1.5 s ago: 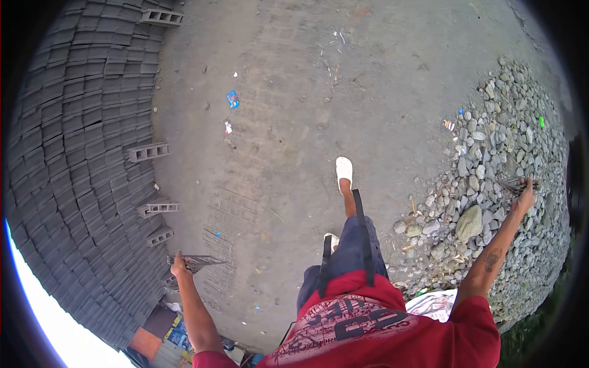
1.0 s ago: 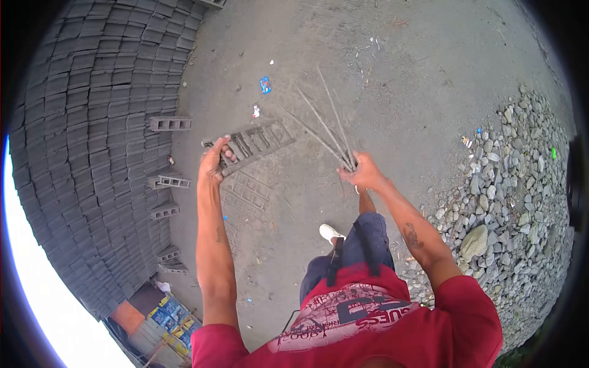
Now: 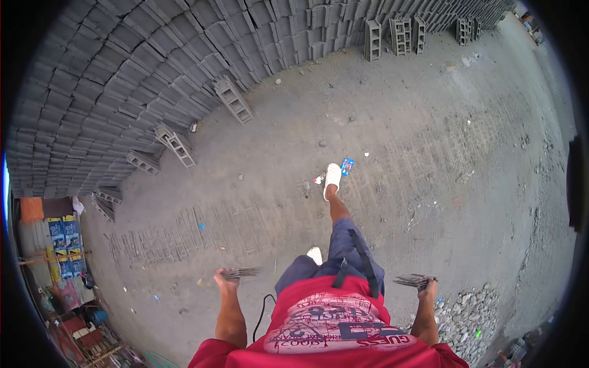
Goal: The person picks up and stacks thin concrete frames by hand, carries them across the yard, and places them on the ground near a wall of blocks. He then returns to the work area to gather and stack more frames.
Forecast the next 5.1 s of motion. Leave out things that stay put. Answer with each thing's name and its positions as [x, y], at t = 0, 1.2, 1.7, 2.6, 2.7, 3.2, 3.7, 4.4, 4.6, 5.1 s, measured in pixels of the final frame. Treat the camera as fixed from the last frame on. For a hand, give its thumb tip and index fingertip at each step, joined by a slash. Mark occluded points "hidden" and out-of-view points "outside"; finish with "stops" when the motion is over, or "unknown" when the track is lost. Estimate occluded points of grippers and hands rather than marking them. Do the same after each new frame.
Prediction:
bundle of thin concrete frames: [239, 272] [258, 98] [253, 92] [253, 92] [253, 92] [253, 92] [253, 92] hidden hidden hidden
bundle of thin concrete frames: [413, 282] [279, 84] [267, 81] [267, 81] [267, 81] [267, 81] [267, 81] hidden hidden hidden
left hand: [219, 269]/[222, 269] [238, 77]/[241, 77] [232, 97]/[238, 102] [266, 289]/[267, 288] [267, 308]/[269, 306] outside/[248, 366] outside [157, 313]/[160, 312] [169, 294]/[172, 294] [198, 299]/[201, 302]
right hand: [432, 276]/[429, 276] [263, 62]/[264, 69] [273, 82]/[276, 86] [320, 145]/[322, 143] [299, 172]/[299, 168] [302, 280]/[306, 279] [226, 311]/[231, 309] [240, 322]/[243, 320] [237, 296]/[238, 295] [249, 246]/[253, 246]

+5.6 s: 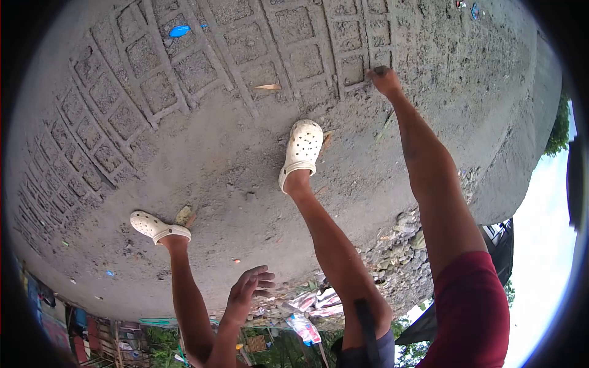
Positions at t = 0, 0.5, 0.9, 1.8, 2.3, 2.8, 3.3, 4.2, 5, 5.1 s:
stack of thin concrete frames: [377, 32] [375, 33] [358, 31] [185, 287] [174, 264] [167, 271] [170, 270] [168, 266] [155, 265] [159, 264]
thin ladder-shaped concrete frame: [348, 39] [348, 39] [348, 39] [348, 39] [307, 36] [277, 46] [270, 64] hidden hidden hidden
left hand: [255, 277]/[264, 269] [251, 272]/[262, 266] [232, 277]/[246, 268] [208, 299]/[210, 298] [201, 289]/[204, 291] [189, 286]/[196, 294] [195, 294]/[198, 287] [199, 302]/[199, 296] [182, 311]/[181, 301] [188, 311]/[188, 301]
right hand: [370, 71]/[376, 74] [357, 86]/[365, 85] [329, 87]/[347, 89] [262, 158]/[268, 150] [309, 88]/[305, 79] [268, 109]/[263, 98] [259, 158]/[253, 137] [144, 169]/[142, 158] [131, 150]/[124, 138] [133, 148]/[126, 137]

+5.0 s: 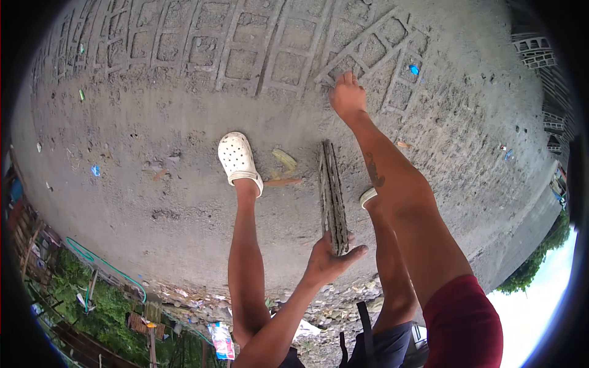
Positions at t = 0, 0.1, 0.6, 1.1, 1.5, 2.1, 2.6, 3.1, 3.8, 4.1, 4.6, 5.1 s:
stack of thin concrete frames: [333, 196] [336, 197] [336, 207] [340, 203] [343, 202] [330, 194] [316, 197] [303, 197] [303, 190] [308, 185] [285, 185] [280, 175]
thin ladder-shaped concrete frame: [366, 51] [368, 49] [382, 86] [365, 210] hidden hidden hidden hidden hidden hidden hidden hidden
thin ladder-shaped concrete frame: [407, 74] [407, 74] [407, 74] [407, 74] [407, 74] [406, 69] [327, 67] [321, 63] [358, 121] [312, 183] hidden hidden
thin ladder-shaped concrete frame: [293, 46] [293, 46] [293, 46] [293, 46] [293, 46] [293, 46] [293, 46] [293, 46] [293, 46] [293, 46] [293, 46] [250, 28]
left hand: [363, 247]/[348, 241] [363, 250]/[351, 244] [349, 251]/[352, 234] [320, 243]/[338, 225] [325, 227]/[348, 226] [327, 233]/[341, 229] [327, 226]/[342, 226] [324, 224]/[337, 228] [317, 214]/[338, 210] [309, 205]/[331, 198] [299, 209]/[321, 208] [306, 206]/[325, 204]
right hand: [335, 92]/[340, 80] [339, 93]/[341, 81] [375, 141]/[382, 121] [366, 244]/[364, 223] [383, 213]/[376, 203] [398, 116]/[402, 106] [280, 90]/[289, 81] [277, 96]/[284, 80] [390, 182]/[391, 172] [353, 231]/[344, 206] [242, 106]/[237, 96] [218, 89]/[225, 78]

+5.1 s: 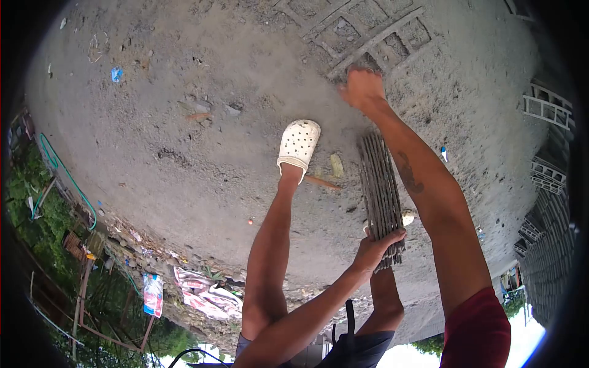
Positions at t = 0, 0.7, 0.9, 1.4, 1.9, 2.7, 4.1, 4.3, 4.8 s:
stack of thin concrete frames: [381, 198] [390, 201] [407, 218] [411, 237] [411, 231] [401, 279] [452, 251] [441, 220] [438, 217]
thin ladder-shaped concrete frame: [387, 48] [398, 57] [443, 108] [413, 221] hidden hidden hidden hidden hidden
left hand: [402, 232]/[403, 233] [405, 229]/[406, 231] [419, 235]/[416, 233] [413, 251]/[408, 247] [420, 249]/[411, 242] [409, 314]/[401, 304] [448, 258]/[446, 239] [432, 222]/[419, 203] [404, 234]/[398, 224]
right hand: [343, 83]/[352, 77] [371, 106]/[378, 90] [456, 164]/[459, 148] [412, 262]/[418, 246] [427, 228]/[411, 225] [430, 225]/[411, 222] [440, 287]/[448, 251] [420, 267]/[428, 232] [435, 256]/[430, 232]

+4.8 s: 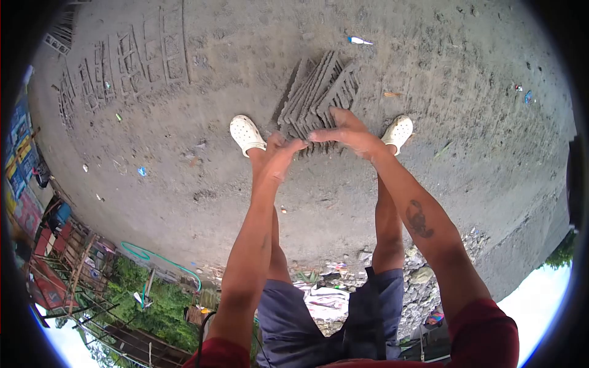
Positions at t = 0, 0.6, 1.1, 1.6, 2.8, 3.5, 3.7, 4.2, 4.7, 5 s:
stack of thin concrete frames: [315, 101] [324, 130] [306, 201] hidden hidden hidden hidden [561, 212] hidden [551, 220]
stack of thin concrete frames: hidden hidden [462, 210] [507, 264] [536, 250] [467, 311] [472, 325] [521, 250] [471, 317] [523, 241]
left hand: [299, 141]/[290, 137] [356, 179]/[352, 153] unknown
right hand: [314, 138]/[320, 120] [369, 165]/[362, 160] unknown

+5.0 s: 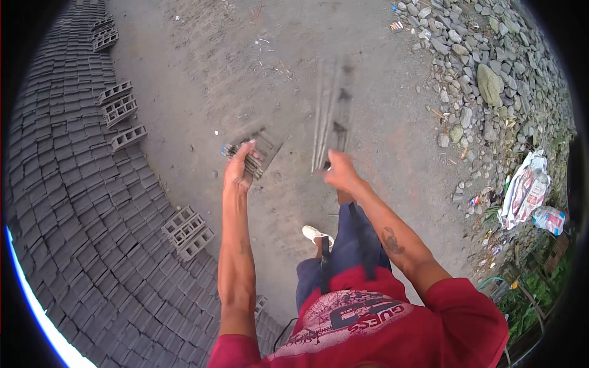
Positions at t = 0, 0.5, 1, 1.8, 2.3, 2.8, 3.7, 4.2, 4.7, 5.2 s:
stack of thin concrete frames: [255, 154] [218, 235] [265, 286] [182, 226] [171, 208] stops
stack of thin concrete frames: [331, 115] [389, 151] [348, 131] [145, 175] [157, 191] [161, 199] stops
left hand: [249, 147]/[248, 151] [207, 254]/[209, 254] [233, 297]/[235, 297] [160, 244]/[162, 243] [152, 223]/[153, 222] [165, 230]/[171, 225] [311, 282]/[314, 273] [381, 288]/[383, 276] [414, 314]/[415, 307] [412, 350]/[415, 345]
right hand: [332, 164]/[343, 157] [377, 149]/[378, 149] [318, 116]/[324, 126] [126, 190]/[127, 190] [140, 203]/[140, 202] [153, 200]/[157, 198] [188, 236]/[189, 233] [285, 317]/[284, 314] [314, 329]/[313, 326] [339, 343]/[339, 341]

